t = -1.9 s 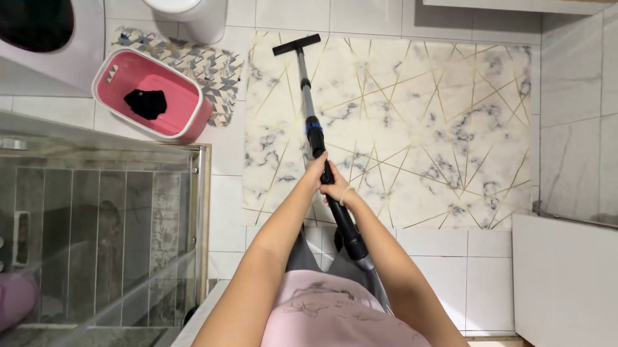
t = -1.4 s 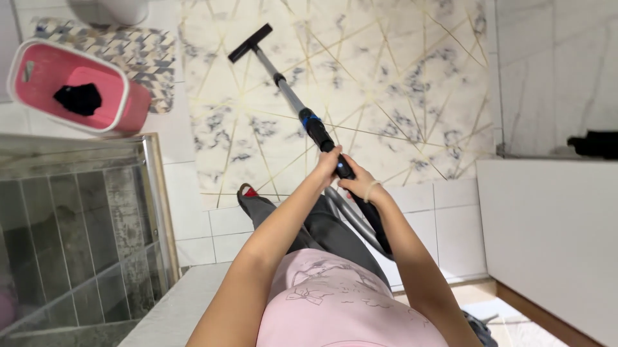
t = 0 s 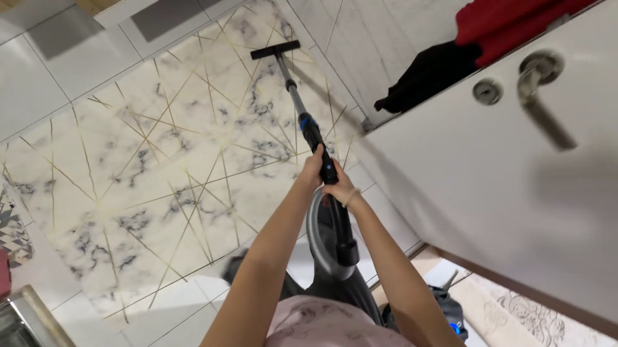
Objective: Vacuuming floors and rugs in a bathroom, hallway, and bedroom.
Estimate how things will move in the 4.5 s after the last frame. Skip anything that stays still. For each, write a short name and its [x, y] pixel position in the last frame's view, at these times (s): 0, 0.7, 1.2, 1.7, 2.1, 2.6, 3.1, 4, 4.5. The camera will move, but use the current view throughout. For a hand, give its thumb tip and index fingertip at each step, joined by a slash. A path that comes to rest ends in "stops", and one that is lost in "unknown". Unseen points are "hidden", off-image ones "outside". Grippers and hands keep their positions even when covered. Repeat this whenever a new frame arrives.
black and silver vacuum cleaner wand with floor head: [308, 124] [356, 165] [389, 209] [368, 209] [356, 188] [343, 184] [350, 183] [410, 226] [431, 250]
left hand: [321, 143]/[329, 153] [368, 183]/[374, 190] [405, 230]/[412, 235] [389, 236]/[386, 239] [376, 214]/[376, 218] [366, 210]/[363, 212] [382, 218]/[381, 221] [416, 238]/[418, 240] [442, 261]/[445, 266]
right hand: [323, 189]/[333, 156] [383, 233]/[387, 197] [432, 293]/[429, 248] [400, 282]/[393, 244] [387, 260]/[382, 225] [363, 255]/[370, 219] [396, 261]/[384, 228] [444, 295]/[438, 256] [476, 322]/[467, 282]

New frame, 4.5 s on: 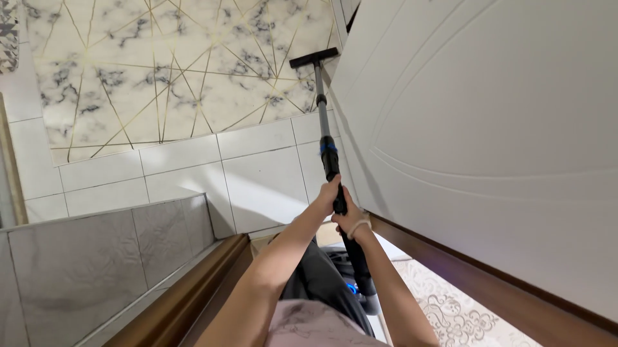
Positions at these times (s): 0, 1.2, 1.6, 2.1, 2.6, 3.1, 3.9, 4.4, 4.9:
black and silver vacuum cleaner wand with floor head: [328, 149] [316, 154] [320, 188] [329, 208] [281, 95] [272, 91] [276, 102] [284, 56] [294, 128]
left hand: [339, 173]/[342, 183] [322, 179]/[329, 194] [327, 214]/[333, 228] [356, 249]/[357, 254] [310, 140]/[309, 142] [295, 127]/[296, 132] [303, 140]/[303, 142] [286, 76]/[297, 89] [301, 158]/[309, 173]
right hand: [334, 218]/[345, 184] [318, 228]/[331, 193] [328, 269]/[336, 230] [350, 308]/[361, 257] [304, 186]/[313, 148] [286, 164]/[298, 131] [289, 174]/[301, 138] [281, 115]/[293, 84] [295, 198]/[307, 166]

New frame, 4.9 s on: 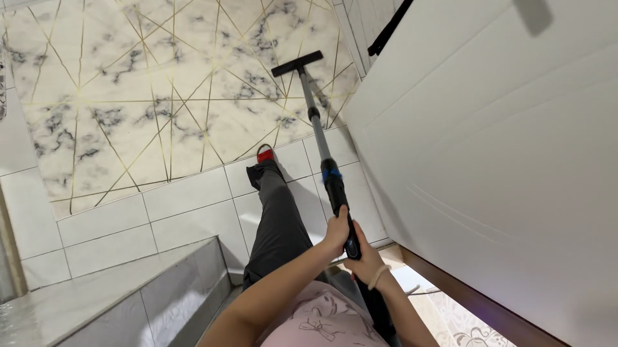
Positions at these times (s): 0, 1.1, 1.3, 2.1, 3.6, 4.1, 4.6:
black and silver vacuum cleaner wand with floor head: [331, 173] [331, 201] [345, 246] [323, 207] [352, 321] [266, 255] [315, 326]
left hand: [343, 207]/[351, 221] [342, 212]/[353, 216] [357, 252]/[368, 253] [368, 226]/[370, 231] outside [286, 265]/[304, 266] [337, 337]/[350, 337]
right hand: [349, 263]/[355, 220] [367, 287]/[358, 237] [395, 342]/[379, 284] [390, 309]/[375, 242] outside [313, 341]/[303, 293] outside

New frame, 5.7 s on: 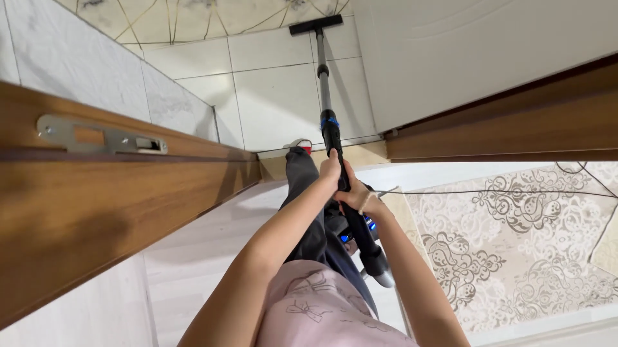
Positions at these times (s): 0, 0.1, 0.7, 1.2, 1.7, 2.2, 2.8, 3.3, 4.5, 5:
black and silver vacuum cleaner wand with floor head: [329, 121] [329, 139] [315, 173] [306, 167] [392, 206] [362, 138] outside outside [338, 67] outside
left hand: [335, 151]/[340, 165] [335, 164]/[341, 179] [340, 196]/[359, 200] [328, 184]/[342, 193] [414, 241]/[412, 254] [380, 166]/[379, 173] [353, 30]/[353, 35] outside/[324, 2] [347, 97]/[356, 121] outside
right hand: [337, 198]/[347, 161] [342, 216]/[349, 175] [376, 250]/[356, 202] [344, 238]/[347, 201] [410, 297]/[420, 263] [372, 217]/[386, 179] [344, 69]/[356, 27] outside [349, 139]/[362, 112] outside

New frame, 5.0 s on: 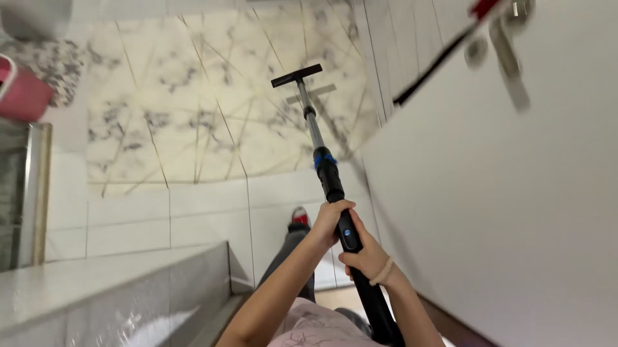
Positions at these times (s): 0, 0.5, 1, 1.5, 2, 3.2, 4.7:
black and silver vacuum cleaner wand with floor head: [323, 160] [291, 90] [277, 81] [267, 64] [270, 49] [270, 37] [271, 38]
left hand: [351, 200]/[349, 202] [318, 124]/[318, 128] [306, 106]/[306, 113] [298, 98]/[300, 104] [301, 81]/[302, 88] [303, 69]/[304, 77] [305, 64]/[308, 71]
right hand: [342, 254]/[351, 205] [313, 166]/[318, 129] [305, 141]/[307, 111] [300, 130]/[299, 96] [304, 117]/[303, 84] [306, 101]/[304, 67] [311, 97]/[307, 64]

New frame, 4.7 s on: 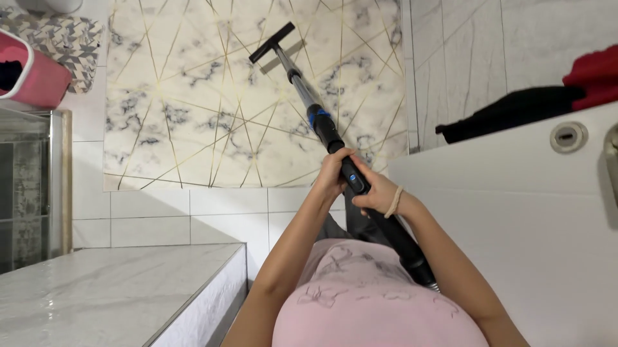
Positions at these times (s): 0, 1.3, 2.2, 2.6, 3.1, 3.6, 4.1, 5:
black and silver vacuum cleaner wand with floor head: [319, 118] [354, 166] [261, 145] [201, 167] [237, 192] [305, 241] [336, 264] [152, 193]
left hand: [352, 147]/[353, 153] [380, 186]/[380, 190] [301, 165]/[303, 168] [225, 171]/[238, 175] [256, 205]/[276, 202] [327, 249]/[348, 245] [369, 273]/[395, 271] [178, 197]/[201, 191]
right hand: [355, 202]/[354, 154] [395, 240]/[387, 193] [315, 215]/[301, 170] [248, 214]/[233, 181] [281, 248]/[273, 211] [364, 317]/[353, 272] outside/[399, 302] [202, 232]/[182, 203]

